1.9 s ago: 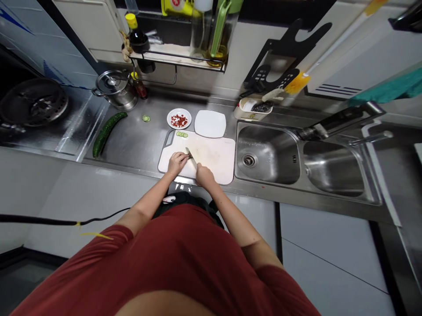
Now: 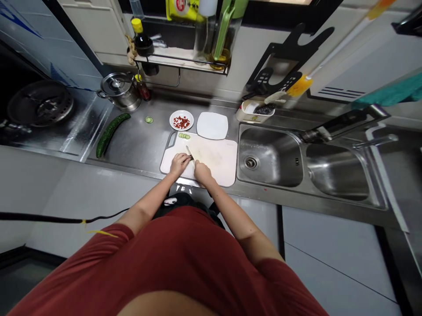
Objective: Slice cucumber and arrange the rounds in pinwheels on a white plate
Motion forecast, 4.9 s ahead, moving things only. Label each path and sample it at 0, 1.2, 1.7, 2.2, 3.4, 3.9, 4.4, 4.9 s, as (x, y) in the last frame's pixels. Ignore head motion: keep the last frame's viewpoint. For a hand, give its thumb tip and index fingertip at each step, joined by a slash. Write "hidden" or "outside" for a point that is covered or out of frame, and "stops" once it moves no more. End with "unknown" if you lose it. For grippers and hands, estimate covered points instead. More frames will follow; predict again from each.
kitchen knife with black handle: (193, 158) (191, 158) (192, 159) (188, 153) (191, 158) (197, 168) (202, 169) (210, 161)
thin cucumber slice: hidden hidden hidden hidden hidden hidden (195, 158) (208, 156)
left hand: (189, 159)/(191, 158) (189, 159)/(191, 158) (189, 159)/(191, 158) (189, 159)/(190, 158) (189, 159)/(191, 158) (189, 159)/(190, 158) (189, 159)/(190, 157) (181, 145)/(182, 144)
right hand: (198, 169)/(195, 166) (197, 168)/(194, 165) (198, 171)/(195, 167) (193, 161)/(191, 160) (197, 169)/(195, 166) (203, 179)/(201, 176) (208, 179)/(206, 177) (219, 167)/(214, 158)

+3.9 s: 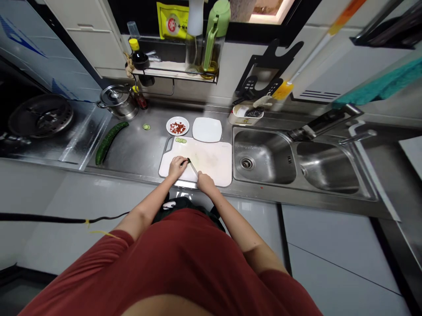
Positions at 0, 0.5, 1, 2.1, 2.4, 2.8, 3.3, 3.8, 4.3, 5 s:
kitchen knife with black handle: (195, 170) (199, 171) (207, 163) (205, 168) (207, 167) (209, 167) (208, 167) (209, 162) (206, 158) (201, 161)
thin cucumber slice: hidden (192, 161) (205, 157) (191, 152) (186, 143) stops
left hand: (187, 162)/(188, 161) (186, 161)/(187, 160) (179, 149)/(180, 147) (189, 151)/(190, 151) (183, 144)/(184, 142) (185, 141)/(187, 139) (186, 143)/(189, 143) (184, 144)/(186, 142) (179, 151)/(181, 149) (183, 160)/(185, 158)
right hand: (201, 181)/(199, 177) (206, 180)/(204, 178) (215, 168)/(211, 159) (214, 173)/(211, 165) (215, 174)/(213, 166) (217, 174)/(215, 166) (217, 174)/(214, 166) (215, 170)/(213, 165) (210, 169)/(208, 165) (204, 171)/(204, 170)

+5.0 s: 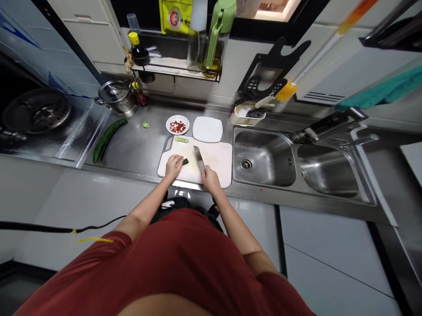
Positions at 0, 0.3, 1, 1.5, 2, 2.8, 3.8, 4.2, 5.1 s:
kitchen knife with black handle: (200, 162) (194, 162) (192, 165) (193, 168) (190, 162) (185, 155) (187, 158) (189, 165) (187, 159)
right hand: (204, 171)/(203, 170) (198, 172)/(198, 171) (199, 177)/(196, 174) (200, 181)/(197, 177) (196, 175)/(194, 171) (190, 165)/(188, 162) (194, 170)/(191, 167) (195, 176)/(192, 174) (193, 170)/(190, 169)

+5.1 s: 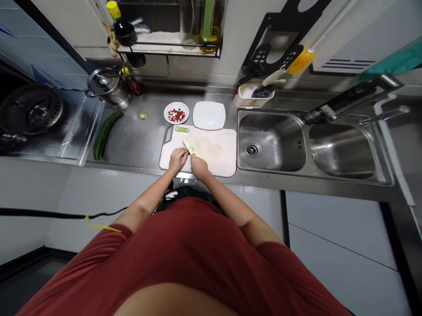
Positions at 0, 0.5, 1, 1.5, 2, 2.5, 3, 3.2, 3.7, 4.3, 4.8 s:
kitchen knife with black handle: (189, 150) (193, 157) (198, 161) (212, 160) (213, 160) (212, 160) (214, 160) (215, 160) (215, 159) (214, 158) (210, 159)
thin cucumber slice: (191, 150) (191, 150) (191, 150) (191, 150) (191, 148) (192, 148) (191, 135) (190, 130) stops
left hand: (187, 154)/(189, 154) (187, 153)/(189, 153) (187, 153)/(189, 152) (186, 147)/(187, 147) (192, 151)/(191, 150) (191, 151)/(194, 150) (190, 136)/(189, 134) (189, 131)/(188, 129) (186, 129)/(189, 127) (185, 129)/(187, 128) (179, 143)/(180, 141)
right hand: (195, 161)/(193, 160) (201, 169)/(197, 167) (206, 172)/(203, 169) (216, 170)/(215, 170) (216, 170)/(216, 169) (216, 170)/(215, 170) (217, 169)/(217, 169) (218, 170)/(217, 169) (218, 169)/(218, 169) (218, 169)/(217, 169) (214, 169)/(214, 169)

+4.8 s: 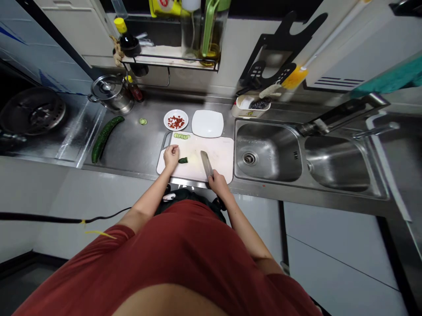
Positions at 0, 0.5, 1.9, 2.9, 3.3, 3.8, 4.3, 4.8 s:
kitchen knife with black handle: (207, 166) (204, 168) (192, 164) (191, 166) (189, 161) (185, 156) stops
left hand: (177, 149)/(178, 147) (183, 161)/(185, 159) stops
right hand: (211, 176)/(210, 176) (208, 178)/(208, 177) (198, 175)/(197, 172) (199, 179)/(195, 176) (196, 174)/(193, 171) (192, 167)/(190, 163) (193, 170)/(190, 166) (194, 171)/(191, 167)

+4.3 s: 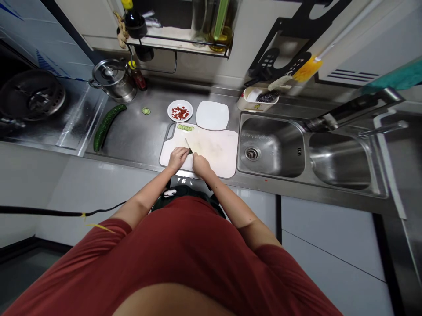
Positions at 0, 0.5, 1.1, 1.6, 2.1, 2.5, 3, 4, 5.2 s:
kitchen knife with black handle: (191, 149) (191, 150) (191, 151) (190, 149) (192, 153) (190, 150) (191, 150) (195, 159) (200, 165)
right hand: (196, 162)/(194, 158) (197, 163)/(195, 160) (197, 163)/(195, 160) (196, 162)/(193, 158) (198, 166)/(195, 162) (196, 163)/(194, 159) (196, 163)/(194, 159) (202, 172)/(199, 168) (206, 174)/(205, 172)

